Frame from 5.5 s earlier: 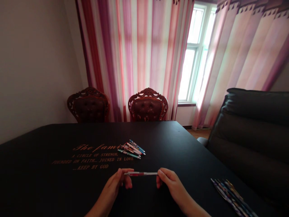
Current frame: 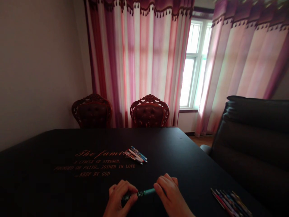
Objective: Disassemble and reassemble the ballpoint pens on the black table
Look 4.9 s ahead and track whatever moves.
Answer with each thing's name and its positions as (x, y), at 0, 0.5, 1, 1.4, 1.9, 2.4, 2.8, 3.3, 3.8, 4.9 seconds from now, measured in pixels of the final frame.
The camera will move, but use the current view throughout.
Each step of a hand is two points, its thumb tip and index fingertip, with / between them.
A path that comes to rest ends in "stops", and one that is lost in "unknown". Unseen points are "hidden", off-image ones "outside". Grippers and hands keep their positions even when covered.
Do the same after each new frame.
teal patterned pen barrel: (136, 195) (136, 197) (135, 196) (136, 194) (136, 194) (129, 185) (129, 188) (127, 191) (125, 192) (118, 182)
teal pen grip: (149, 192) (150, 194) (149, 193) (150, 190) (154, 189) (165, 185) (165, 190) (156, 196) (149, 198) (146, 198)
silver pen tip tube: hidden hidden hidden (157, 188) (160, 186) (160, 187) (162, 193) (153, 197) (146, 198) (153, 197)
pen ink refill: hidden hidden hidden hidden hidden (142, 187) (144, 191) (143, 195) (134, 204) hidden
left hand: (139, 195)/(138, 196) (140, 196)/(138, 201) (137, 191)/(135, 203) (137, 191)/(137, 198) (137, 190)/(135, 201) (128, 187)/(128, 185) (121, 186)/(125, 188) (121, 187)/(125, 190) (121, 189)/(126, 192) (144, 199)/(145, 201)
right hand: (154, 183)/(158, 194) (154, 186)/(158, 201) (154, 189)/(157, 197) (155, 191)/(155, 193) (156, 191)/(155, 189) (165, 180)/(166, 185) (165, 186)/(164, 190) (158, 190)/(152, 187) (151, 203)/(145, 197) (150, 201)/(150, 199)

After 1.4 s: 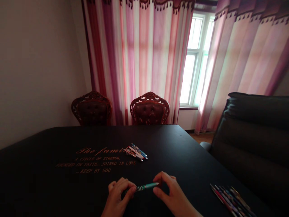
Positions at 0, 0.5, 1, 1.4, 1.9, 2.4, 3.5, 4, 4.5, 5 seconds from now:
teal patterned pen barrel: (136, 189) (137, 190) (130, 181) (129, 184) (128, 186) (125, 187) (119, 178) stops
teal pen grip: (151, 186) (154, 185) (165, 181) (165, 185) (156, 191) (150, 193) (147, 194) (146, 194) (146, 195) (138, 197)
silver pen tip tube: (158, 184) (160, 182) (160, 183) (162, 189) (154, 193) (147, 193) (153, 193) (151, 195) (149, 197) (148, 199)
pen ink refill: hidden hidden (143, 183) (145, 187) (144, 191) (135, 199) hidden hidden (143, 188) (143, 188)
left hand: (137, 187)/(137, 193) (137, 186)/(135, 196) (129, 183)/(129, 181) (121, 182)/(125, 184) (122, 183)/(126, 186) (122, 185)/(126, 188) (144, 195)/(146, 196) unknown
right hand: (155, 187)/(156, 188) (156, 187)/(156, 184) (165, 176)/(166, 181) (165, 182)/(165, 185) (158, 185)/(152, 183) (151, 198)/(145, 193) (150, 196)/(150, 195) unknown

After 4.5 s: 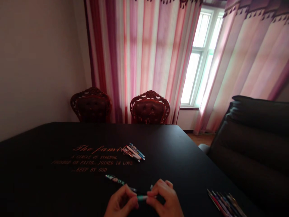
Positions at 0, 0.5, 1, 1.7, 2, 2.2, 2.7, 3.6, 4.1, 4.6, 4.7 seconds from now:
teal patterned pen barrel: (115, 179) (115, 179) (122, 188) (127, 196) stops
teal pen grip: (142, 198) (133, 200) (132, 193) (132, 193) (132, 193) (132, 195) (132, 194) (137, 196) (143, 206) (169, 170) (167, 174)
silver pen tip tube: (145, 201) (143, 203) (146, 198) (146, 198) (146, 198) (146, 197) (147, 188) (147, 195) (137, 207) (165, 169) (163, 173)
pen ink refill: (131, 189) (131, 189) (131, 189) (131, 189) (131, 189) (131, 189) (131, 189) (131, 189) (131, 189) (138, 195) (138, 195)
right hand: (148, 196)/(152, 198) (150, 206)/(149, 205) (157, 191)/(152, 184) (159, 186)/(159, 189) (154, 201)/(154, 201) (154, 201)/(153, 201) (155, 192)/(155, 195) (154, 195)/(153, 195) (145, 207)/(147, 207) (173, 174)/(173, 172) (171, 176)/(172, 174)

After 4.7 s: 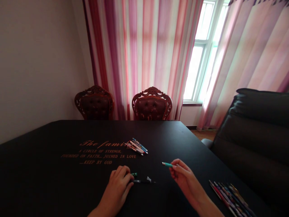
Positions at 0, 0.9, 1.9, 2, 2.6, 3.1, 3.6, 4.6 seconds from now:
teal pen grip: (168, 165) (162, 172) (153, 183) (154, 182) (161, 171) (161, 172) (155, 176) (155, 179)
silver pen tip tube: (164, 163) (157, 174) (147, 183) (148, 182) (156, 170) (155, 172) hidden hidden
pen ink refill: (141, 181) (138, 179) (143, 184) (141, 183) (148, 169) (147, 172) hidden hidden
left hand: (131, 182)/(135, 182) (131, 181)/(131, 184) (135, 187)/(136, 187) (135, 187)/(135, 182) (124, 176)/(126, 174) (128, 176)/(129, 174) (133, 177)/(131, 175) (129, 171)/(133, 169)
right hand: (173, 166)/(173, 165) (167, 170)/(166, 171) (157, 184)/(157, 182) (158, 182)/(157, 180) (166, 171)/(166, 171) (165, 173)/(164, 172) (160, 177)/(160, 174) (159, 173)/(160, 188)

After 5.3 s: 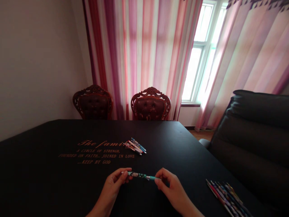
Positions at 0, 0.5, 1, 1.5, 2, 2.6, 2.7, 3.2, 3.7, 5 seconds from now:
teal patterned pen barrel: (137, 175) (137, 178) (136, 174) (136, 175) (136, 175) (137, 178) (137, 178) (128, 166) (133, 171) (136, 174)
teal pen grip: (153, 178) (154, 180) (152, 174) (153, 177) (152, 176) (154, 179) (154, 179) (142, 161) (148, 168) (151, 175)
left hand: (129, 171)/(132, 169) (132, 175)/(134, 172) (130, 172)/(132, 170) (130, 173)/(132, 170) (129, 173)/(132, 170) (132, 181)/(135, 177) (132, 182)/(135, 178) (125, 169)/(126, 164) (129, 173)/(130, 168) (126, 171)/(131, 171)
right hand: (155, 178)/(156, 183) (156, 175)/(158, 193) (158, 174)/(159, 181) (158, 175)/(159, 185) (158, 176)/(159, 183) (160, 172)/(162, 191) (159, 172)/(162, 192) (155, 177)/(149, 171) (152, 173)/(152, 172) (154, 175)/(155, 180)

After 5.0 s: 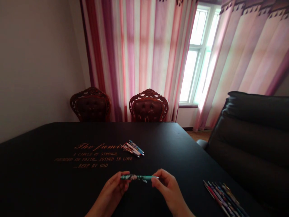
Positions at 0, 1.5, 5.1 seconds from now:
right hand: (152, 178)/(153, 183) (152, 178)/(151, 182) (142, 146)/(141, 149)

